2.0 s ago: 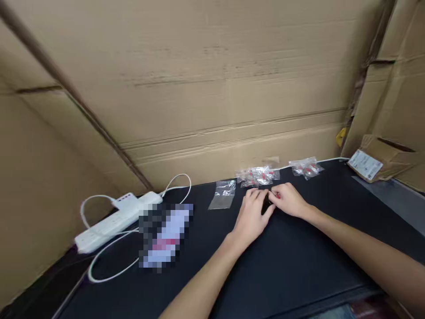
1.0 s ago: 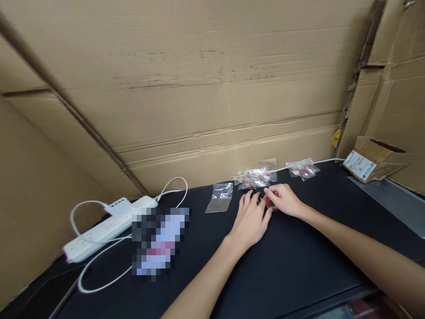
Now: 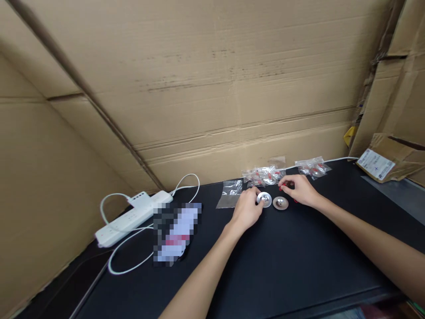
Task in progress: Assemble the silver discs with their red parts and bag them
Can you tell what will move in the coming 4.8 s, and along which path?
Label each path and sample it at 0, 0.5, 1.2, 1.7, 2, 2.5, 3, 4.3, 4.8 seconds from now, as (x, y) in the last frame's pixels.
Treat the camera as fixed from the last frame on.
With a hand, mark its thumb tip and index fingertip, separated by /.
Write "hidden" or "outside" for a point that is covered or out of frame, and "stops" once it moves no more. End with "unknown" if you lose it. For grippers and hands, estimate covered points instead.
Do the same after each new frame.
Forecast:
silver metal disc: (264, 200) (258, 190) (269, 188) (271, 189) (272, 189) (272, 191) (270, 189) (273, 185) (271, 193)
small red loop strap: (280, 187) (278, 183) (272, 188) (277, 188) (278, 188) (274, 187) (270, 189) (268, 186) (271, 192)
left hand: (262, 199)/(263, 198) (259, 188)/(264, 186) (269, 187)/(275, 185) (271, 188)/(276, 184) (274, 191)/(274, 183) (276, 190)/(272, 186) (272, 189)/(271, 185) (266, 187)/(264, 187) (267, 185)/(268, 189)
right hand: (282, 187)/(279, 188) (278, 181)/(278, 181) (275, 189)/(273, 190) (276, 190)/(274, 193) (277, 190)/(273, 192) (273, 188)/(273, 186) (272, 189)/(273, 186) (272, 195)/(270, 179) (271, 201)/(264, 189)

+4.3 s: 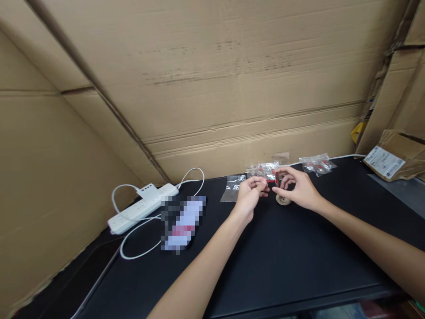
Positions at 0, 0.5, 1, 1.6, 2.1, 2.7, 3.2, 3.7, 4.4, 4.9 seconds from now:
silver metal disc: (277, 180) (273, 187) (263, 190) (263, 195) stops
silver metal disc: (284, 198) (284, 198) (284, 198) (284, 198) (284, 198) (282, 198) (280, 188) (280, 184) stops
small red loop strap: (271, 182) (274, 187) (262, 192) (262, 197) hidden hidden hidden hidden hidden hidden
small red loop strap: (298, 195) (298, 195) (298, 195) (301, 199) (298, 191) (284, 198) (282, 188) (281, 185) (280, 186) (275, 184)
left hand: (270, 182)/(267, 182) (271, 180)/(271, 184) (260, 188)/(260, 190) (256, 193)/(261, 194) (271, 190)/(269, 186) (289, 206)/(284, 199) (285, 196)/(281, 185) (285, 193)/(275, 179) (286, 195)/(279, 180) (283, 193)/(279, 178)
right hand: (275, 190)/(273, 174) (274, 197)/(268, 184) (290, 186)/(287, 189) (299, 196)/(302, 196) (296, 189)/(293, 192) (283, 197)/(281, 199) (280, 190)/(280, 189) (279, 187)/(278, 185) stops

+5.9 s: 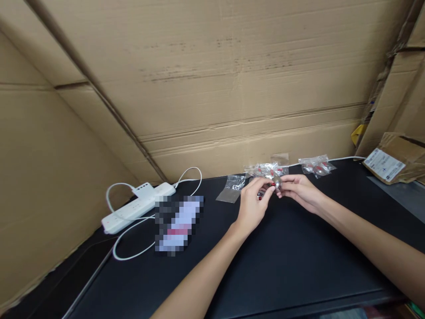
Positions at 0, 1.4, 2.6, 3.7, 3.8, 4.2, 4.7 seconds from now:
silver metal disc: (262, 193) hidden (261, 197) (266, 189) (268, 190) stops
small red loop strap: hidden hidden (262, 199) (268, 190) stops
small red loop strap: (272, 184) (275, 178) (281, 180) (280, 179) (280, 179) (273, 184) (271, 184)
left hand: (273, 186)/(276, 185) (274, 185)/(272, 189) (261, 195)/(260, 196) (270, 187)/(270, 187) (269, 187)/(271, 188) (269, 190)/(276, 192) (268, 186)/(272, 186)
right hand: (276, 186)/(277, 185) (275, 188)/(280, 182) (280, 179)/(279, 177) (279, 179)/(280, 178) (279, 178)/(279, 179) (278, 187)/(270, 185) (275, 192)/(265, 185)

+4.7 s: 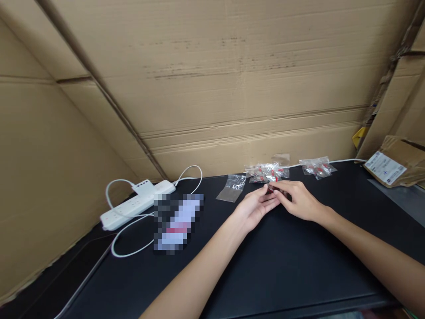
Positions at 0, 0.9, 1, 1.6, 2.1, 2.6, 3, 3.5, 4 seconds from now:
left hand: (268, 186)/(273, 187) (270, 186)/(271, 184) (270, 187)/(271, 185) (268, 183)/(270, 182) (272, 184)/(272, 184) (273, 184)/(271, 185) (274, 183)/(272, 183) (273, 182)/(271, 182) (267, 176)/(272, 178)
right hand: (276, 192)/(266, 185) (275, 195)/(267, 178) (275, 195)/(267, 179) (274, 194)/(268, 180) (274, 193)/(268, 181) (277, 190)/(267, 184) (277, 190)/(266, 184) (272, 193)/(269, 182) (276, 188)/(271, 177)

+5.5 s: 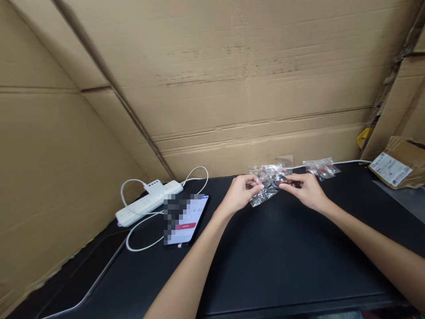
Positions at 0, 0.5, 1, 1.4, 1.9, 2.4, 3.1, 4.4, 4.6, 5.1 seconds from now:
silver metal disc: (282, 181) (276, 196) (277, 191) (275, 198) (275, 199) (275, 194) (280, 199) (281, 201) (282, 204) (282, 206)
silver metal disc: (282, 178) (276, 193) (277, 188) (275, 195) (275, 196) (275, 192) (280, 197) (281, 200) (282, 203) (282, 204)
small red loop strap: (284, 181) (283, 194) hidden hidden hidden (276, 195) (281, 197) (283, 201) stops
clear plastic zip bag: (264, 192) (266, 204) (269, 203) (272, 207) (275, 203) (273, 192) (278, 196) (280, 198) (281, 201) (280, 203)
left hand: (265, 186)/(262, 189) (273, 198)/(274, 196) (278, 193)/(277, 193) (283, 201)/(282, 198) (284, 194)/(280, 191) (276, 184)/(273, 184) (272, 182)/(273, 181) (279, 188)/(275, 180) (282, 190)/(278, 195) (279, 190)/(277, 194)
right hand: (280, 185)/(281, 187) (278, 202)/(278, 203) (280, 193)/(279, 189) (280, 200)/(282, 195) (282, 190)/(279, 189) (281, 187)/(282, 185) (283, 181)/(283, 179) (280, 188)/(281, 190) stops

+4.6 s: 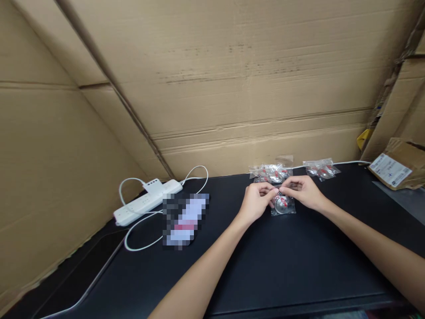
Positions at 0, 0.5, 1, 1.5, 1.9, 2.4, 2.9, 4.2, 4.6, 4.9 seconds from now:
silver metal disc: (282, 205) (282, 206) (274, 195) (304, 160) hidden hidden hidden hidden hidden hidden
silver metal disc: (282, 203) (282, 204) (275, 193) (304, 159) hidden hidden hidden hidden hidden hidden
small red loop strap: (285, 203) (282, 201) (277, 193) (305, 161) hidden hidden hidden hidden hidden hidden
clear plastic zip bag: (283, 201) (280, 205) (274, 193) (304, 159) (326, 167) stops
clear bag of discs and red parts: (276, 172) (276, 172) (276, 172) (276, 172) (276, 172) (276, 172) (276, 172) (303, 158) (317, 168) (317, 168)
clear bag of discs and red parts: hidden hidden hidden (272, 176) (272, 176) (272, 176) (272, 176) (282, 182) (272, 182) (275, 184)
left hand: (282, 190)/(279, 196) (280, 190)/(278, 194) (271, 182)/(271, 184) (270, 180)/(270, 182) (272, 183)/(272, 188) (272, 184)/(273, 190) (272, 187)/(273, 191) (275, 187)/(277, 192) (276, 184)/(276, 183) (275, 187)/(276, 186)
right hand: (280, 190)/(281, 191) (282, 190)/(280, 189) (284, 188)/(278, 179) (307, 165)/(307, 163) (333, 167)/(336, 167) (334, 166)/(337, 168) (290, 186)/(286, 178) (306, 167)/(299, 167) (282, 186)/(275, 183) (290, 175)/(285, 167)

